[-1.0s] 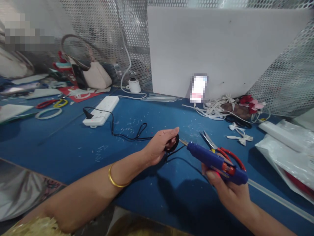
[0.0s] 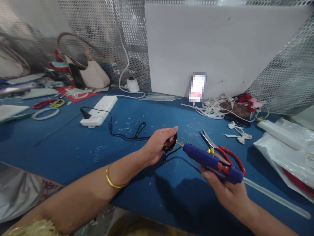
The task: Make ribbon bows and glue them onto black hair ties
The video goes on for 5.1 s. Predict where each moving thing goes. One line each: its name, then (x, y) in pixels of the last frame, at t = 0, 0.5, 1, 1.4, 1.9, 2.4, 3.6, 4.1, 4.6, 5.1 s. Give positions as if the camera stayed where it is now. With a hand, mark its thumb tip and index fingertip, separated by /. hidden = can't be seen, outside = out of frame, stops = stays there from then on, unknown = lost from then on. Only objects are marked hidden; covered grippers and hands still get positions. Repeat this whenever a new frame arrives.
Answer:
blue hot glue gun: (215, 163) (215, 164) (215, 163) (214, 163) (213, 164) (215, 164) (213, 166) (238, 164) (232, 136) (184, 113)
black hair tie: (170, 142) (171, 144) (170, 143) (170, 143) (170, 143) (168, 140) (170, 142) (170, 141) (170, 146) (166, 174)
left hand: (177, 127)/(169, 142) (179, 129)/(170, 143) (179, 128)/(169, 144) (177, 127)/(169, 142) (177, 128)/(169, 142) (176, 125)/(167, 140) (179, 128)/(170, 142) (177, 127)/(169, 141) (179, 129)/(170, 145) (188, 158)/(168, 167)
right hand: (202, 172)/(202, 170) (202, 171)/(203, 169) (202, 170)/(203, 169) (202, 171)/(203, 168) (201, 172)/(201, 169) (202, 171)/(202, 167) (201, 175)/(200, 170) (226, 171)/(215, 165) (240, 132)/(221, 136) (181, 114)/(180, 115)

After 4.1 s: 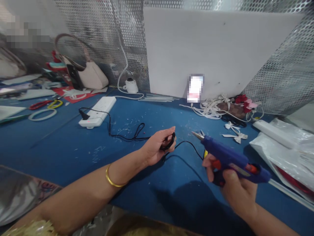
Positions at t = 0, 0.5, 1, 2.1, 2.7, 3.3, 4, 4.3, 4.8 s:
blue hot glue gun: (233, 162) (228, 135) (182, 114) (152, 113) stops
black hair tie: (168, 141) (168, 146) (165, 173) (171, 152) (173, 151) (175, 151) (176, 156) (176, 158) (176, 160)
large cream ribbon bow: (238, 137) (238, 137) (238, 137) (238, 137) (240, 137) (211, 142) (195, 157) (192, 162) (190, 160)
left hand: (176, 127)/(167, 141) (177, 129)/(169, 145) (186, 157)/(167, 165) (183, 136)/(171, 152) (184, 138)/(172, 152) (184, 136)/(172, 151) (186, 141)/(177, 157) (186, 142)/(178, 158) (186, 144)/(181, 158)
right hand: (222, 168)/(212, 163) (236, 132)/(218, 136) (179, 115)/(178, 116) (238, 131)/(233, 130) (242, 137)/(240, 140) (209, 137)/(205, 132) (192, 159)/(194, 156) (190, 163)/(191, 163) (189, 161)/(191, 161)

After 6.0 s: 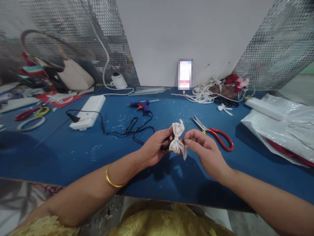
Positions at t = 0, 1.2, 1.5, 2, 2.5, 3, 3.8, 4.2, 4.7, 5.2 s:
black hair tie: (166, 146) (170, 147) (171, 143) (172, 145) (173, 148) (167, 143) (182, 132) (180, 132) hidden hidden
large cream ribbon bow: (177, 138) (181, 140) (184, 135) (182, 137) (181, 139) (178, 138) (181, 138) stops
left hand: (175, 126)/(171, 141) (180, 132)/(175, 143) (177, 127)/(173, 143) (179, 133)/(178, 143) (180, 135)/(179, 143) (177, 129)/(173, 141) (183, 142)/(181, 139) (182, 137)/(181, 138) stops
right hand: (185, 140)/(185, 142) (187, 145)/(180, 143) (185, 138)/(183, 142) (187, 140)/(181, 140) (187, 143)/(181, 142) (197, 137)/(190, 125) (187, 138)/(186, 139) (186, 137)/(185, 140) (184, 139)/(181, 134) (184, 139)/(183, 135)

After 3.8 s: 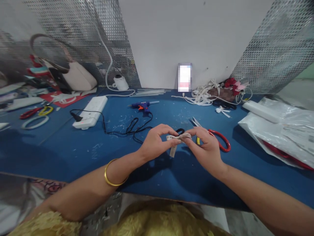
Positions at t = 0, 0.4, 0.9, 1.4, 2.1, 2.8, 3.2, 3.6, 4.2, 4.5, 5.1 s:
black hair tie: (180, 132) (178, 132) hidden hidden hidden hidden (175, 141) (174, 141) (173, 141) (173, 142) (172, 139)
large cream ribbon bow: (179, 138) (178, 137) (178, 139) (179, 138) (181, 138) (181, 138) (178, 136) (177, 138) (175, 136) (175, 136) (174, 132)
left hand: (181, 141)/(179, 138) (180, 137)/(179, 137) (180, 139)/(179, 139) (179, 137)/(178, 140) (178, 132)/(178, 137) (180, 136)/(180, 135) (179, 136)/(177, 136) (180, 138)/(178, 140) (179, 135)/(178, 138) (178, 135)/(177, 138) (176, 131)/(176, 135)
right hand: (184, 137)/(184, 138) (183, 137)/(182, 139) (181, 139)/(179, 134) (181, 139)/(181, 135) (182, 137)/(183, 137) (181, 138)/(182, 138) (187, 132)/(187, 135) (187, 132)/(186, 135) (183, 139)/(180, 140) (183, 154)/(175, 152) (182, 146)/(180, 138)

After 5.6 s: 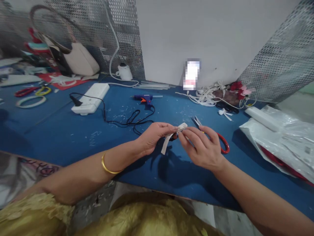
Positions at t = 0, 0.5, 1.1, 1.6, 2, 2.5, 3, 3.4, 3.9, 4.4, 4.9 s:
black hair tie: (173, 137) hidden hidden hidden hidden hidden hidden (179, 132) (179, 137) (183, 132) (180, 136)
large cream ribbon bow: (177, 130) (179, 133) (177, 130) (178, 127) (181, 136) (180, 134) (181, 132) (185, 130) (184, 130) (194, 125) (185, 128)
left hand: (180, 130)/(177, 135) (182, 132)/(179, 134) (180, 129)/(178, 132) (179, 127)/(179, 129) (182, 135)/(181, 135) (182, 135)/(182, 128) (181, 136)/(183, 125) (184, 137)/(184, 130) (181, 132)/(181, 129) (184, 138)/(182, 136) (176, 129)/(182, 127)
right hand: (184, 144)/(176, 138) (181, 137)/(183, 145) (178, 140)/(181, 146) (188, 129)/(185, 137) (184, 135)/(181, 132) (183, 137)/(183, 137) (185, 134)/(185, 137) (188, 132)/(188, 135) (186, 134)/(184, 140) (191, 128)/(193, 134) (185, 135)/(185, 137)

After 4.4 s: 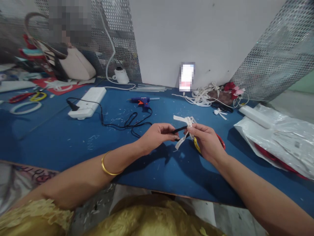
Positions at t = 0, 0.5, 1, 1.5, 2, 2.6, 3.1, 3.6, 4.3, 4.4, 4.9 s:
black hair tie: (180, 132) (177, 136) (175, 138) hidden hidden (174, 136) hidden hidden hidden hidden (179, 139)
large cream ribbon bow: (189, 125) (181, 128) (177, 132) (176, 134) (176, 136) (177, 132) (177, 140) (177, 137) (178, 138) (178, 136) (179, 132)
left hand: (180, 138)/(178, 136) (172, 129)/(178, 127) (180, 134)/(177, 134) (176, 128)/(179, 130) (177, 127)/(180, 127) (178, 128)/(178, 131) (182, 142)/(179, 141) (181, 138)/(176, 139) (180, 139)/(178, 140) (180, 137)/(177, 138) (178, 131)/(176, 134)
right hand: (187, 128)/(189, 134) (181, 135)/(182, 137) (179, 137)/(181, 135) (180, 136)/(181, 137) (180, 137)/(180, 137) (187, 128)/(187, 134) (184, 135)/(183, 140) (181, 136)/(182, 140) (184, 134)/(184, 138) (182, 133)/(182, 135) (183, 132)/(181, 134)

